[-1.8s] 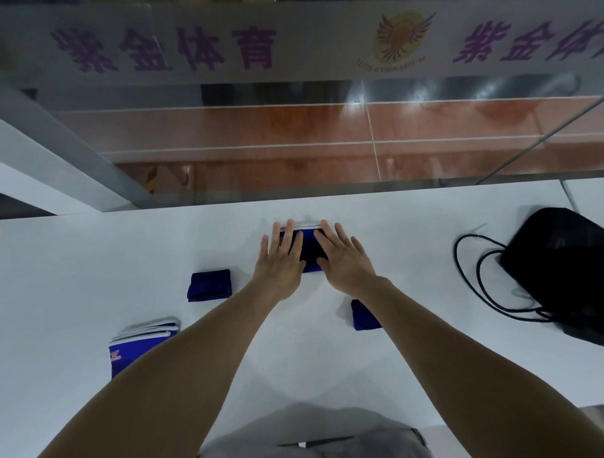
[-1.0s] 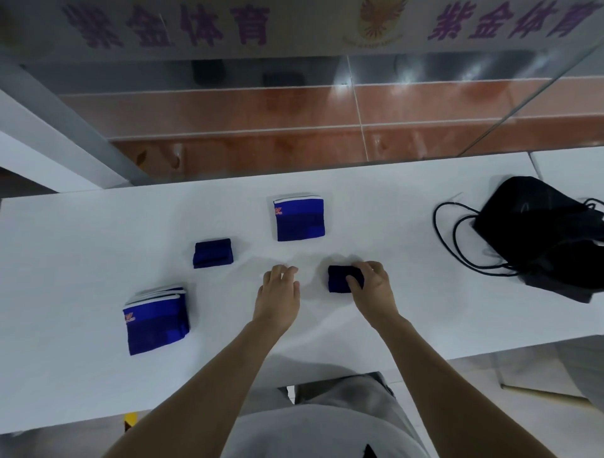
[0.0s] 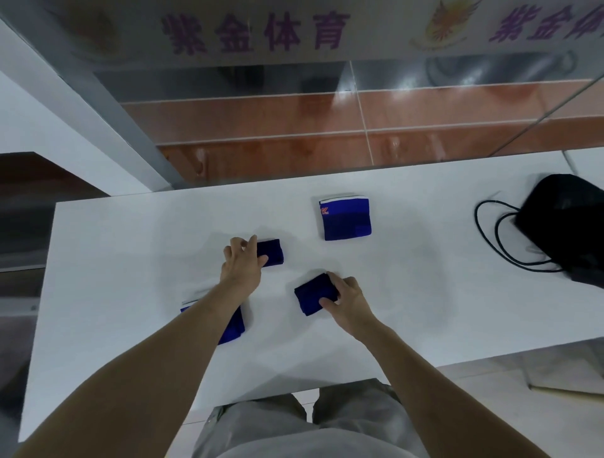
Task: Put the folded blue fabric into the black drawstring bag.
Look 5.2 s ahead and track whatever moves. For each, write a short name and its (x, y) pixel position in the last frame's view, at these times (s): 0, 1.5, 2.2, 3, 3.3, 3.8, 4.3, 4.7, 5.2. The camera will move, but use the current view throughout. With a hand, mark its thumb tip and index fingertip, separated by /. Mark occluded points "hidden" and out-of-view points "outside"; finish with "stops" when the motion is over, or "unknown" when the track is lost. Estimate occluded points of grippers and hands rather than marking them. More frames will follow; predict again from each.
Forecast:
small folded dark blue fabric: (265, 253) (596, 343) outside outside outside (596, 243) hidden hidden hidden
small folded dark blue fabric: (316, 294) outside outside outside outside outside outside outside outside
left hand: (262, 255)/(252, 239) (583, 342)/(586, 330) outside outside outside/(593, 227) (590, 235)/(570, 231) outside/(600, 239) outside/(600, 257) outside
right hand: (323, 299)/(327, 275) outside outside outside outside outside outside outside outside

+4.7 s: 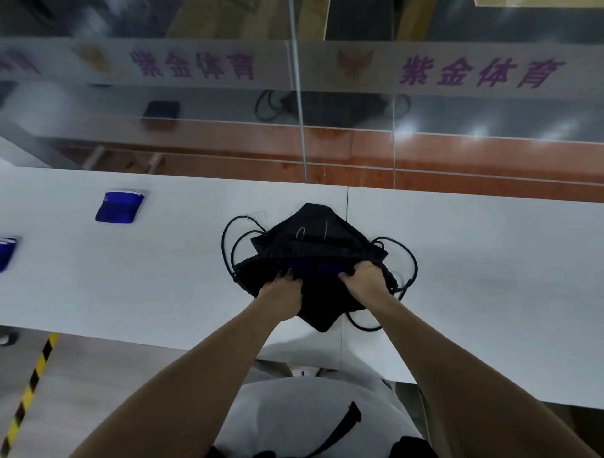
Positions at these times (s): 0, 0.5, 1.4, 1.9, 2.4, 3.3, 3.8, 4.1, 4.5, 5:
folded blue fabric with white trim: (120, 206) (120, 206) (120, 206) (120, 206) (120, 206) (72, 241) (51, 256) (45, 270) (38, 276) (22, 274)
folded blue fabric with white trim: (6, 253) (6, 253) (6, 253) (6, 253) (6, 253) (3, 262) (36, 265) (38, 275) (35, 276) (35, 267)
black drawstring bag: (314, 266) (313, 267) (329, 259) stops
left hand: (297, 294)/(297, 284) (279, 267)/(283, 246) (132, 294)/(136, 274) (16, 299)/(21, 283) (10, 243)/(22, 231) outside outside outside outside outside
right hand: (342, 273)/(354, 275) (343, 268)/(345, 249) (182, 289)/(187, 269) (66, 279)/(69, 262) (83, 223)/(89, 209) (57, 250)/(70, 230) (31, 266)/(58, 239) (18, 278)/(57, 260) (21, 276)/(48, 268) (7, 270)/(24, 270)

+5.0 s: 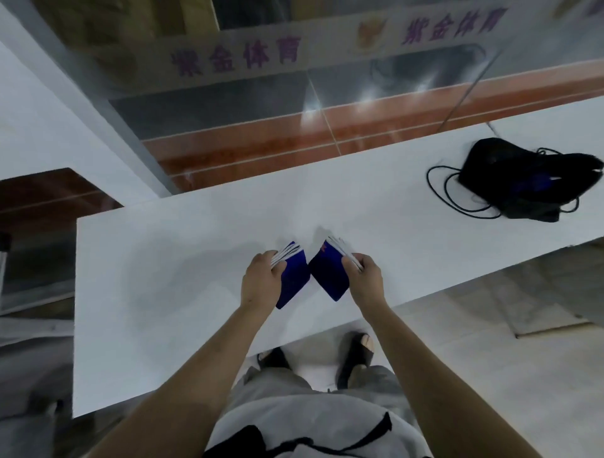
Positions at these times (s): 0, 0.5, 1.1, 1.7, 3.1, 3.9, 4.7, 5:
folded blue fabric with white trim: (332, 268) (539, 257) outside outside outside outside stops
folded blue fabric with white trim: (291, 274) (440, 245) (590, 220) (592, 165) (576, 154) (598, 149) (596, 152) (577, 161)
left hand: (278, 260)/(278, 255) (429, 228)/(424, 216) (574, 205)/(568, 196) (566, 165)/(559, 154) (560, 160)/(556, 152) (567, 153)/(564, 146) (538, 178)/(529, 153) (549, 174)/(538, 146)
right hand: (347, 259)/(346, 259) (504, 251)/(497, 250) outside outside (570, 154)/(556, 151) (584, 152)/(570, 144) (582, 152)/(575, 151) (563, 161)/(550, 160)

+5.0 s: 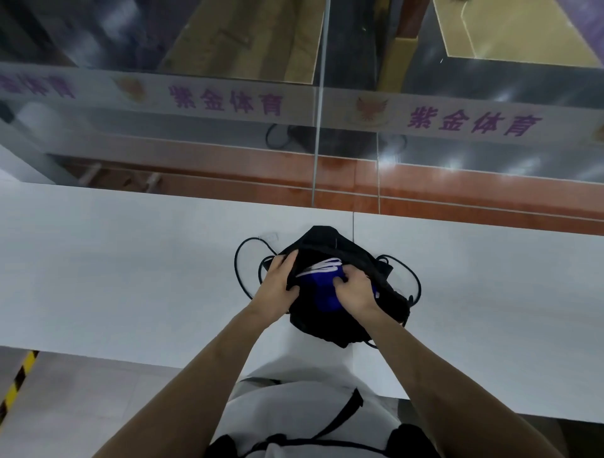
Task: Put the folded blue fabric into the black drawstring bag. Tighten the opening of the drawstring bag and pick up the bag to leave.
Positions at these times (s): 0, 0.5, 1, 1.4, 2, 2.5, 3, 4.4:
black drawstring bag: (335, 286) (332, 285) (323, 289) (318, 288) (321, 287) (326, 253) (318, 250) (312, 253)
left hand: (292, 286)/(295, 250) (296, 284)/(300, 246) (290, 287)/(291, 251) (269, 281)/(262, 258) (271, 257)/(275, 261) (258, 214)/(270, 215) (221, 188)/(223, 207) (201, 198)/(205, 216)
right hand: (339, 279)/(335, 273) (329, 277)/(330, 269) (320, 291)/(324, 285) (368, 290)/(380, 278) (383, 272)/(380, 280) (407, 224)/(409, 242) (428, 208)/(422, 214) (419, 214)/(422, 233)

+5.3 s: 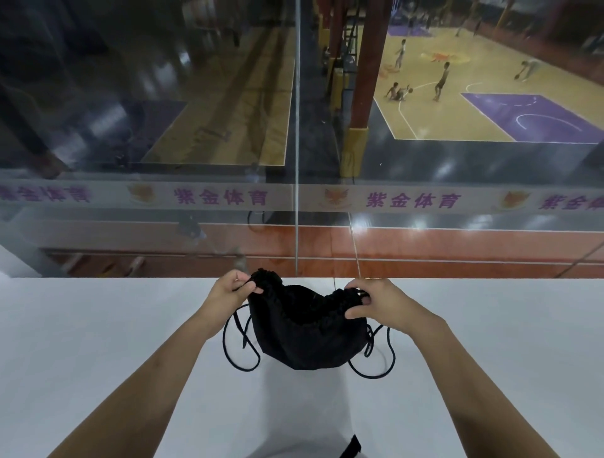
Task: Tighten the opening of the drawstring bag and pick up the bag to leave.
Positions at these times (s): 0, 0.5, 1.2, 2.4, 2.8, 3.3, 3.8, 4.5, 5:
black drawstring bag: (308, 323) (308, 313) (307, 305) (309, 325) (309, 327) (308, 333) (303, 376) hidden hidden
left hand: (252, 285)/(250, 286) (247, 277)/(238, 275) (202, 249)/(203, 266) (269, 302)/(272, 310) (277, 300)/(281, 307) (270, 311)/(268, 319) (259, 331)/(256, 334) outside unknown
right hand: (345, 315)/(345, 296) (362, 286)/(362, 282) (420, 271)/(422, 286) (353, 294)/(350, 291) (293, 315)/(298, 286) (304, 317)/(306, 290) (326, 349)/(334, 317) unknown

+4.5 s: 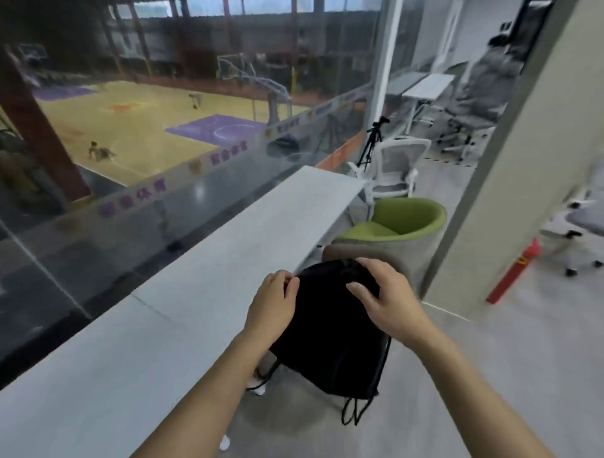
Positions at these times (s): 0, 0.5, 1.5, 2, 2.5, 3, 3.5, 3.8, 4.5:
black drawstring bag: (332, 329) outside outside outside outside outside outside outside outside
left hand: (294, 278)/(296, 283) (555, 292)/(548, 297) outside outside outside outside outside outside outside
right hand: (348, 282)/(349, 263) outside outside outside outside outside outside outside outside

